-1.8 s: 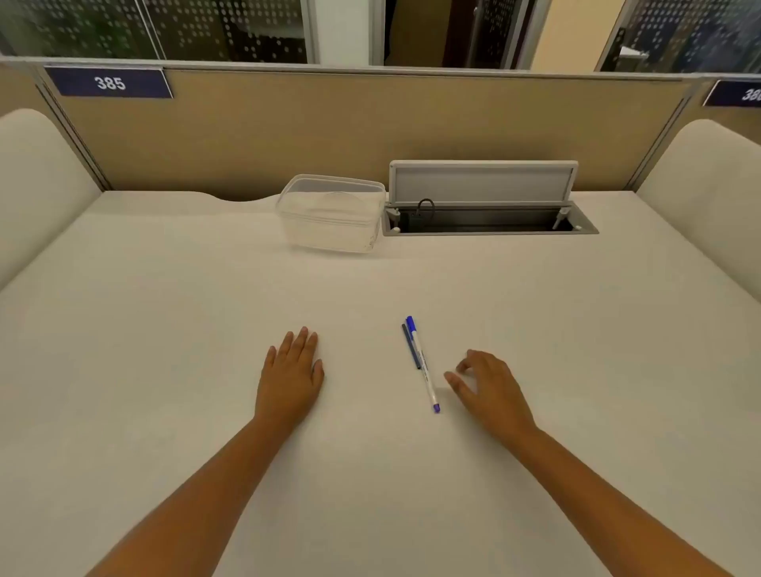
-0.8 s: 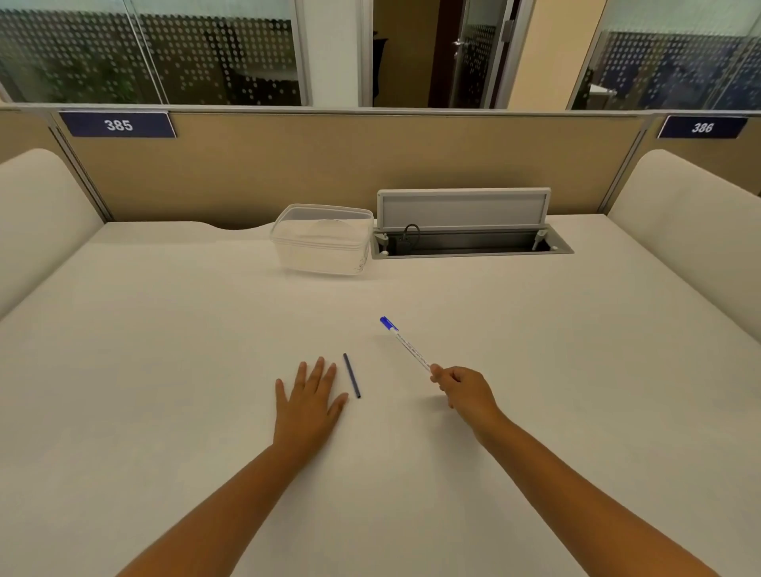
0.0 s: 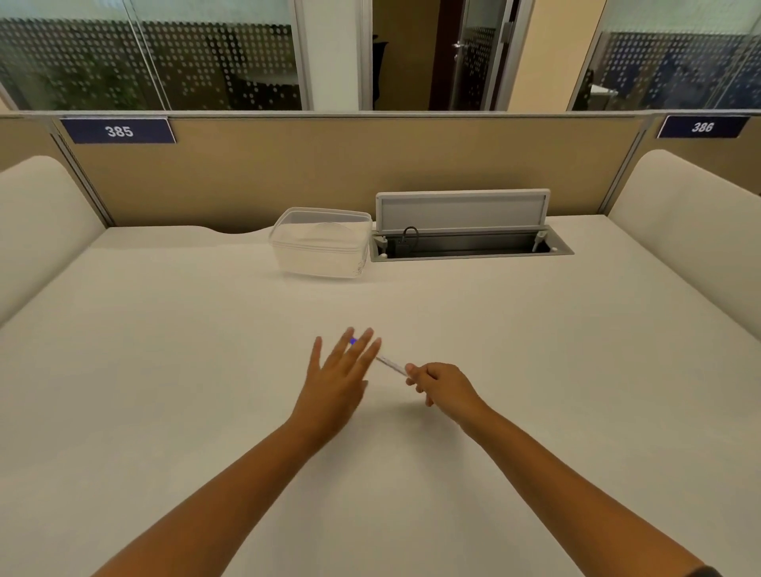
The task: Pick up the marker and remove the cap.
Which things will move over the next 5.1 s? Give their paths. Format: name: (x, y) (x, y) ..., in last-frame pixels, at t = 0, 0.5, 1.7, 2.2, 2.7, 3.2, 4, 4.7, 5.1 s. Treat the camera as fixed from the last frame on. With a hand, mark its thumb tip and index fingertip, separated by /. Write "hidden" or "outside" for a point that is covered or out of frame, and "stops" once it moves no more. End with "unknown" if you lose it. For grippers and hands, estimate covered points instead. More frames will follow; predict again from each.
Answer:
white marker with blue cap: (385, 360) (344, 368) (381, 353) (379, 355) (385, 367) (377, 363) (383, 369) (357, 329) (355, 359)
short blue end cap: hidden hidden (357, 298) (344, 294) hidden hidden hidden (377, 288) hidden
left hand: (362, 390)/(372, 341) (374, 385)/(369, 374) (357, 302)/(376, 297) (349, 294)/(368, 290) (354, 302)/(373, 309) (351, 319)/(367, 327) (348, 302)/(362, 318) (365, 308)/(373, 328) (380, 352)/(387, 324)
right hand: (408, 360)/(406, 384) (399, 343)/(406, 373) (383, 355)/(367, 373) (379, 351)/(356, 367) (377, 347)/(369, 367) (375, 365)/(375, 385) (376, 349)/(376, 377) (385, 320)/(382, 361) (405, 314)/(406, 340)

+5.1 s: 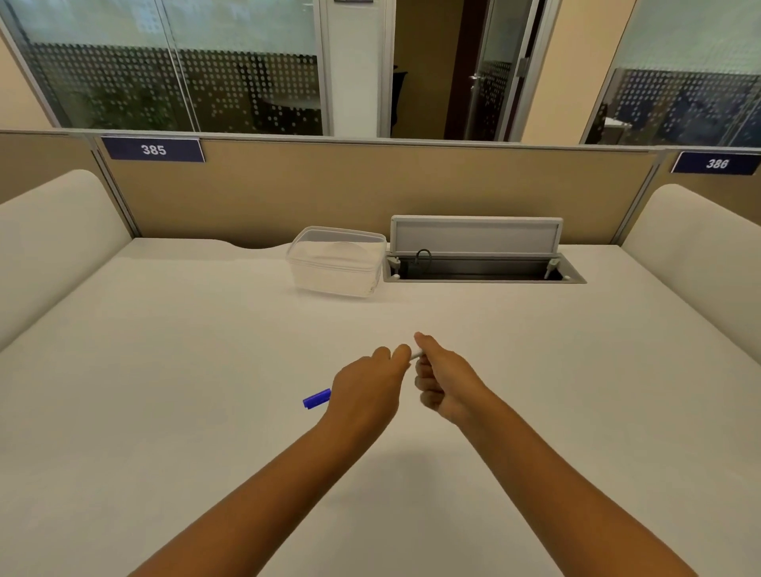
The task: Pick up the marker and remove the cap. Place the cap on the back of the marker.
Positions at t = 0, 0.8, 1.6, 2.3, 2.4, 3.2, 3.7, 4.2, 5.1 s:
white marker with blue cap: (366, 378) (366, 384) (356, 355) (365, 370) (366, 375) (358, 387) (348, 373) (354, 379) (344, 392)
left hand: (391, 373)/(399, 345) (410, 351)/(400, 379) (366, 386)/(376, 378) (373, 407)/(381, 385) (387, 387)/(391, 368) (397, 365)/(385, 388) (390, 365)/(378, 361) (380, 375)/(385, 359) (387, 375)/(378, 401)
right hand: (417, 336)/(417, 362) (416, 322)/(428, 359) (388, 392)/(408, 418) (409, 343)/(413, 371) (409, 352)/(412, 372) (410, 348)/(413, 382) (408, 352)/(409, 377) (406, 349)/(413, 381) (398, 370)/(398, 383)

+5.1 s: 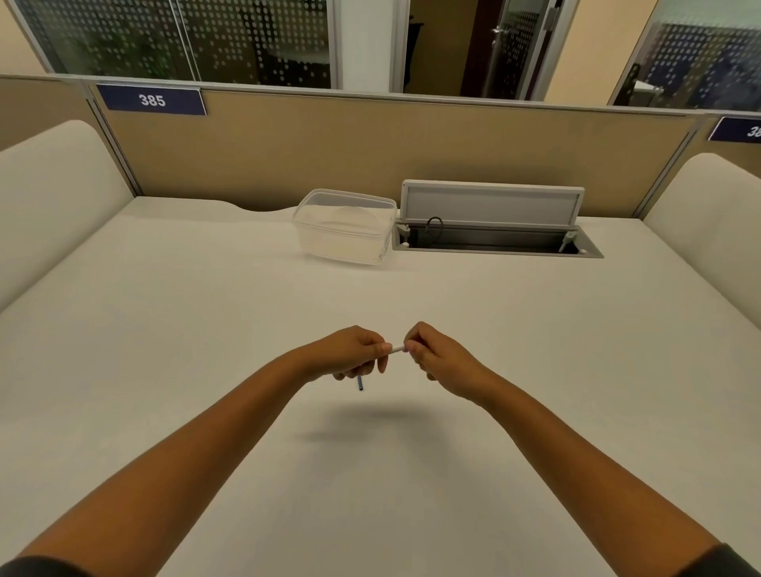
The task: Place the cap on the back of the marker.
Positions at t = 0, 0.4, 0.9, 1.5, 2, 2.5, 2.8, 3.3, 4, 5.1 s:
left hand: (394, 344)/(385, 370) (394, 348)/(389, 353) (393, 351)/(384, 351) (395, 355)/(385, 352) (395, 353)/(383, 354) (391, 355)/(381, 355) (391, 354)/(380, 353) (392, 351)/(382, 350) (393, 353)/(386, 349) (394, 358)/(388, 354)
right hand: (406, 340)/(405, 352) (409, 337)/(414, 363) (411, 341)/(414, 373) (411, 347)/(409, 364) (412, 340)/(405, 372) (409, 345)/(403, 376) (406, 353)/(403, 358) (411, 356)/(403, 367) (409, 351)/(405, 365) (409, 351)/(407, 372)

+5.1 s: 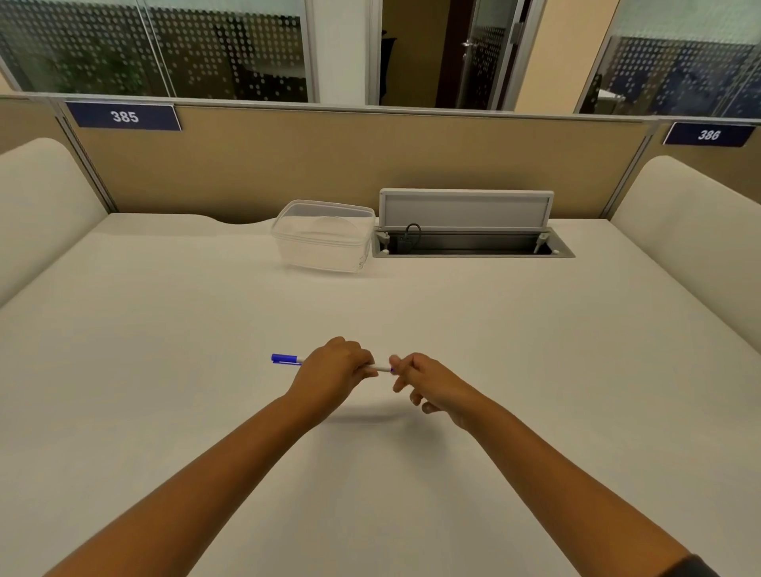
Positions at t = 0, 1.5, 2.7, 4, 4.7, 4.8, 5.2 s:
white marker with blue cap: (334, 364) (338, 366) (333, 367) (334, 366) (335, 374) (336, 377) (334, 384)
right hand: (390, 354)/(389, 375) (393, 365)/(388, 380) (391, 376)/(390, 372) (388, 362)/(385, 369) (392, 364)/(395, 398) (392, 365)/(401, 395) (393, 361)/(390, 396)

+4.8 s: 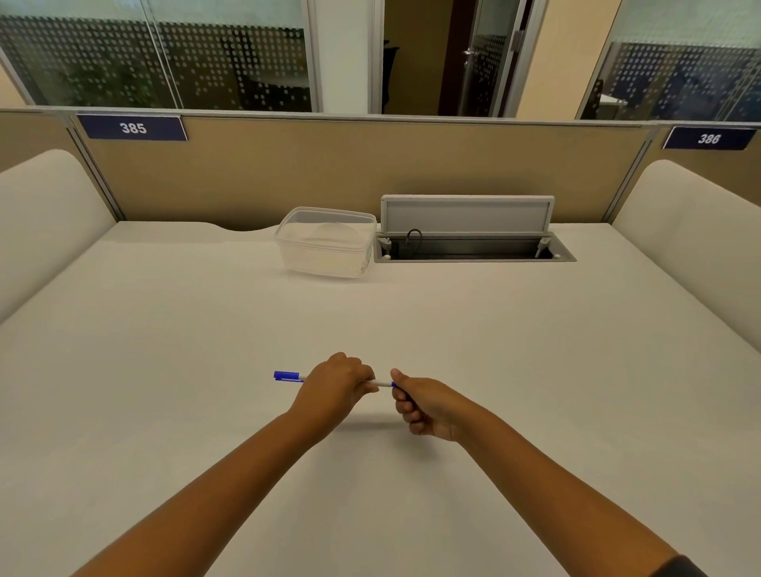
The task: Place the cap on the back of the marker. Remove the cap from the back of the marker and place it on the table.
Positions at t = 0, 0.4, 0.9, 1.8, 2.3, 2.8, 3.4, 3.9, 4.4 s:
white marker with blue cap: (337, 381) (335, 387) (335, 389) (340, 393) (346, 401) (301, 398) (340, 375) (426, 357) (411, 361)
short blue end cap: (395, 384) (395, 381) hidden hidden hidden (447, 361) (456, 368) stops
left hand: (378, 377)/(370, 374) (378, 375)/(375, 372) (368, 376)/(367, 376) (385, 387)/(370, 374) (383, 376)/(370, 403) (338, 385)/(334, 398) (376, 387)/(370, 385) (366, 370)/(369, 361) (379, 418)/(380, 411)
right hand: (392, 368)/(401, 398) (394, 365)/(391, 399) (395, 373)/(389, 392) (393, 359)/(401, 389) (400, 363)/(403, 385) (454, 357)/(458, 370) (379, 398)/(378, 394) (401, 391)/(407, 385) (406, 382)/(406, 381)

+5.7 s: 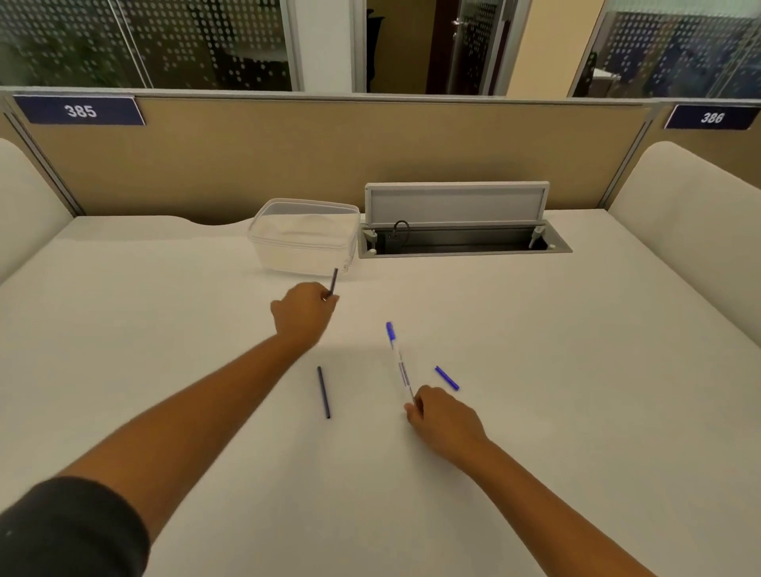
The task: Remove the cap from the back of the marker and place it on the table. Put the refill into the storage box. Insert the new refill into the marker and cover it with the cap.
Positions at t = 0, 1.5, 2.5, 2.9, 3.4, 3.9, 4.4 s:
white marker with blue cap: (402, 366) (391, 357) (271, 389) (281, 381) (284, 379) (283, 380) (296, 378)
thin dark blue refill: (323, 393) (323, 393) (314, 394) (331, 421) (329, 434) (330, 427) (334, 409)
thin dark blue refill: (333, 284) (344, 257) (344, 257) (344, 257) (344, 257) (344, 257) hidden
left hand: (330, 291)/(324, 299) (354, 361)/(353, 376) (277, 384)/(284, 388) (288, 374)/(292, 380) (291, 373)/(295, 380) (291, 374)/(296, 380) (302, 373)/(307, 379)
right hand: (406, 399)/(417, 408) (396, 389)/(403, 403) (327, 406)/(345, 397) (361, 431)/(369, 432) (361, 441)/(368, 443) (360, 435)/(367, 437) (357, 408)/(365, 410)

